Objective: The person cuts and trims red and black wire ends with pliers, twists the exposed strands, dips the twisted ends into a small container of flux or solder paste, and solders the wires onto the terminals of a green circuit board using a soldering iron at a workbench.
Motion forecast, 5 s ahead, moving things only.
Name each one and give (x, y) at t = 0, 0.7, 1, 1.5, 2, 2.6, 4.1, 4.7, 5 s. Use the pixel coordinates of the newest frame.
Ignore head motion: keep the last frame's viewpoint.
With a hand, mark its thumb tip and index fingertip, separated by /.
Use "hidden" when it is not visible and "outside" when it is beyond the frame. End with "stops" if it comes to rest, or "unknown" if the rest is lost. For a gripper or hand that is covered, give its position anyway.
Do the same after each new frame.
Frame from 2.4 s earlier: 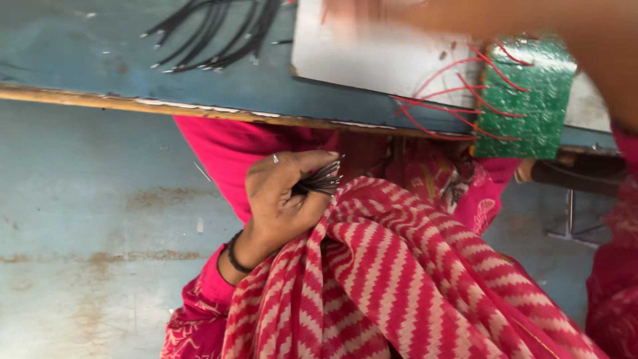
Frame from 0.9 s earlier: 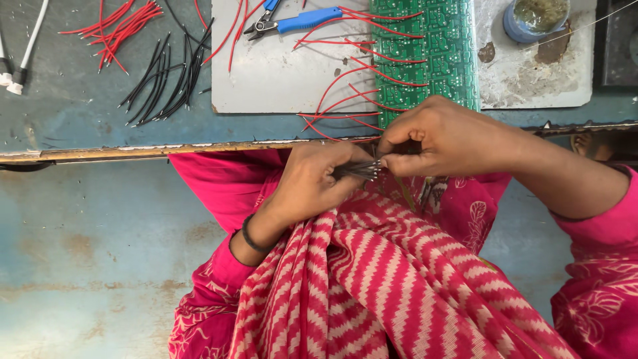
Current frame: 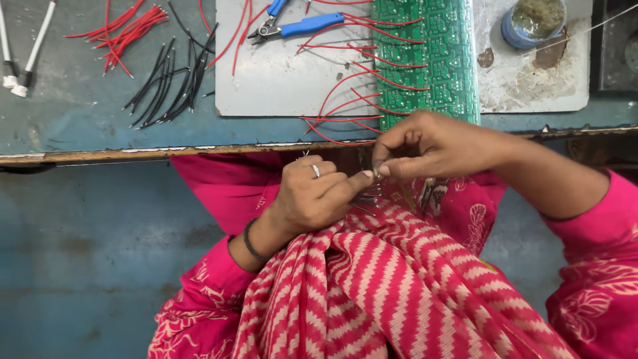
bunch of short black wires: (363, 193) (342, 167) (337, 166) (331, 158) (345, 149) (342, 145) hidden hidden (376, 155)
left hand: (352, 189)/(365, 175) (343, 165)/(345, 164) (336, 165)/(341, 159) (313, 157)/(340, 153) (338, 163)/(355, 170) (341, 160)/(345, 150) (335, 151)/(337, 134) (362, 150)/(365, 131) (366, 166)/(365, 155)
right hand: (385, 175)/(385, 178) (379, 167)/(374, 151) (368, 164)/(365, 138) (352, 163)/(346, 134) (347, 157)/(335, 138) (342, 148)/(328, 140) (344, 164)/(343, 143) (374, 165)/(370, 151) (379, 163)/(377, 125)

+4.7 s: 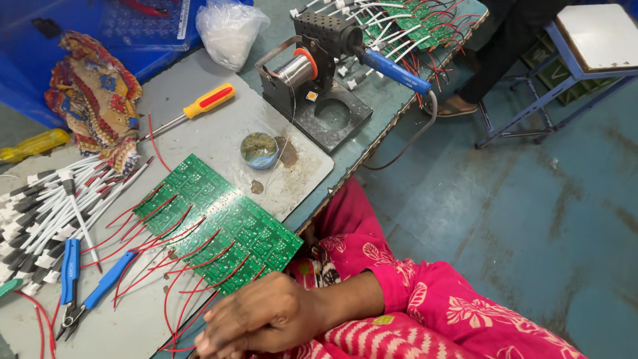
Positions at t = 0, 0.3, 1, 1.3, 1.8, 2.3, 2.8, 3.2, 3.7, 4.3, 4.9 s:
bunch of short black wires: hidden (236, 325) (223, 311) (220, 314) (218, 317) (214, 321) (212, 320) (212, 324) (206, 329) (167, 318) (202, 302)
left hand: (235, 317)/(225, 298) (238, 341)/(231, 330) (229, 333)/(233, 310) (221, 336)/(231, 310) (224, 333)/(226, 309) (218, 333)/(220, 310) (218, 333)/(218, 318) (213, 340)/(216, 325) (207, 341)/(202, 332) (174, 308)/(154, 307) (210, 302)/(202, 289)
right hand: (231, 349)/(217, 344) (241, 334)/(214, 306) (229, 305)/(219, 309) (228, 305)/(213, 311) (223, 308)/(213, 315) (217, 309)/(201, 323) (214, 317)/(201, 322) (214, 321)/(205, 322) (209, 323)/(193, 321) (164, 299)/(142, 291) (205, 282)/(192, 276)

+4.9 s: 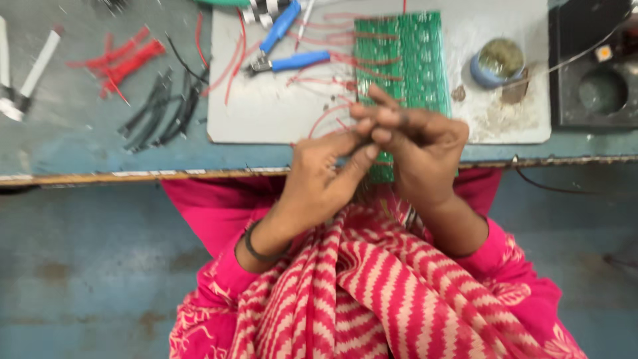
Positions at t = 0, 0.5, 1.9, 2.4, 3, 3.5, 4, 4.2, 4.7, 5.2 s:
bunch of short black wires: (365, 143) (375, 161) (355, 162) (346, 180) (368, 179) (333, 164) (303, 164) (315, 163) (428, 220) (423, 219)
small blue flux cup: (497, 63) (497, 63) (497, 63) (497, 63) (497, 63) (500, 82) (541, 129) (561, 153) (499, 208) (482, 214)
left hand: (372, 148)/(372, 134) (371, 174)/(372, 170) (363, 167)/(369, 178) (357, 182)/(365, 187) (369, 181)/(370, 172) (330, 167)/(334, 165) (303, 168)/(310, 172) (315, 165)/(323, 172) (421, 213)/(403, 222) (418, 210)/(400, 221)
right hand: (378, 130)/(381, 117) (389, 143)/(392, 133) (367, 149)/(368, 132) (364, 167)/(364, 157) (394, 171)/(393, 151) (494, 107)/(526, 84) unknown

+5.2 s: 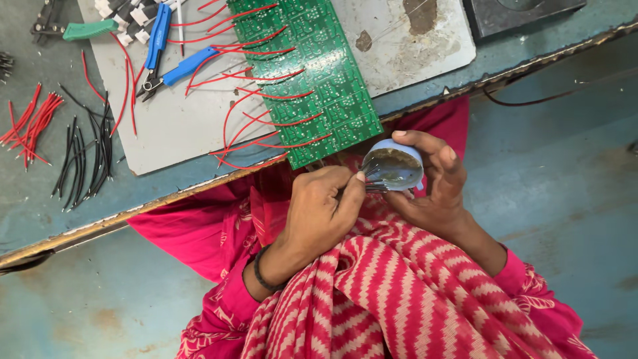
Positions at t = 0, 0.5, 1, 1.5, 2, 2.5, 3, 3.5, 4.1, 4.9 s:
bunch of short black wires: (369, 182) (363, 183) (363, 182) (363, 182) (362, 181) (358, 182) (355, 181) (355, 180) (353, 178) (340, 174)
small blue flux cup: (393, 167) (384, 166) (382, 165) (384, 162) (388, 159) (384, 161) (379, 164) (385, 157) (387, 156) (362, 163)
left hand: (360, 175)/(348, 191) (353, 175)/(343, 188) (353, 174)/(339, 191) (353, 174)/(340, 191) (351, 172)/(349, 181) (350, 172)/(340, 182) (346, 171)/(334, 184) (345, 172)/(333, 184) (346, 169)/(332, 181) (341, 170)/(328, 174)
right hand: (379, 182)/(448, 153) (372, 183)/(439, 152) (372, 180)/(435, 153) (374, 178)/(437, 149) (377, 178)/(444, 136) (376, 178)/(442, 144) (371, 180)/(435, 154) (370, 172)/(439, 148) (372, 171)/(442, 146) (364, 176)/(420, 162)

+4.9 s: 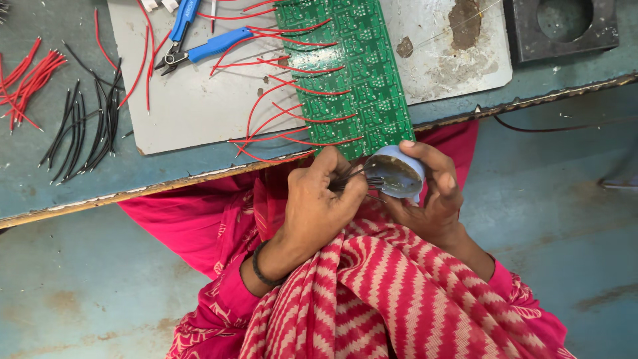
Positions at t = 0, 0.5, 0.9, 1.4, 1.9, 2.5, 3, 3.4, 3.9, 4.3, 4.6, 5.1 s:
bunch of short black wires: (357, 178) (350, 177) (343, 186) (335, 189) (333, 187) (330, 179) (330, 179) (330, 177) (330, 177) (330, 174) (332, 178) (335, 184)
small blue flux cup: (394, 174) (400, 164) (398, 164) (399, 163) (392, 165) (384, 169) (383, 169) (381, 175) (380, 178) (388, 168) (394, 164) (389, 184)
left hand: (358, 174)/(344, 177) (353, 174)/(341, 176) (348, 185)/(343, 178) (341, 190)/(338, 183) (334, 181)/(326, 185) (339, 173)/(326, 179) (338, 174)/(325, 182) (337, 170)/(327, 178) (338, 171)/(328, 178) (338, 168)/(326, 178) (338, 176)/(328, 183) (340, 177)/(334, 192)
right hand: (376, 182)/(451, 180) (384, 177)/(462, 160) (379, 181)/(465, 147) (382, 181)/(472, 137) (377, 182)/(457, 144) (372, 183)/(444, 158) (372, 182)/(437, 161) (373, 180)/(426, 175) (373, 180)/(421, 180) (378, 183)/(446, 154) (384, 184)/(459, 139) (381, 198)/(447, 162)

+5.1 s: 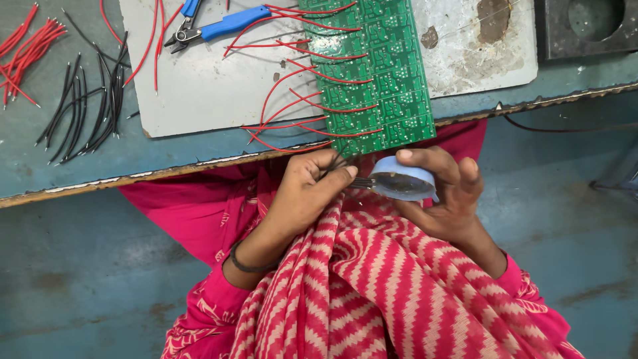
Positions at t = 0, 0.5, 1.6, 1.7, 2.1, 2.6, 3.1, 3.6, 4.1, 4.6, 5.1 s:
bunch of short black wires: (347, 177) (341, 174) (339, 179) (340, 177) (346, 174) (352, 180) (353, 177) (347, 180) (347, 178) (344, 178) (328, 163)
small blue flux cup: (403, 179) (418, 163) (399, 167) (399, 166) (402, 164) (390, 167) (378, 170) (369, 174) (378, 167) (388, 168) (390, 165)
left hand: (352, 170)/(345, 185) (352, 176)/(343, 177) (350, 180)/(337, 185) (353, 179)/(342, 184) (356, 176)/(340, 184) (362, 185)/(350, 186) (360, 181)/(348, 181) (357, 182)/(348, 180) (356, 182)/(343, 182) (354, 177)/(347, 181) (345, 162)/(330, 166)
right hand: (390, 192)/(469, 162) (403, 182)/(496, 135) (385, 178)/(466, 161) (386, 178)/(467, 158) (389, 177)/(474, 154) (378, 183)/(466, 153) (368, 189)/(463, 151) (361, 194)/(457, 167) (370, 187)/(476, 151) (378, 187)/(486, 152) (381, 185)/(490, 149)

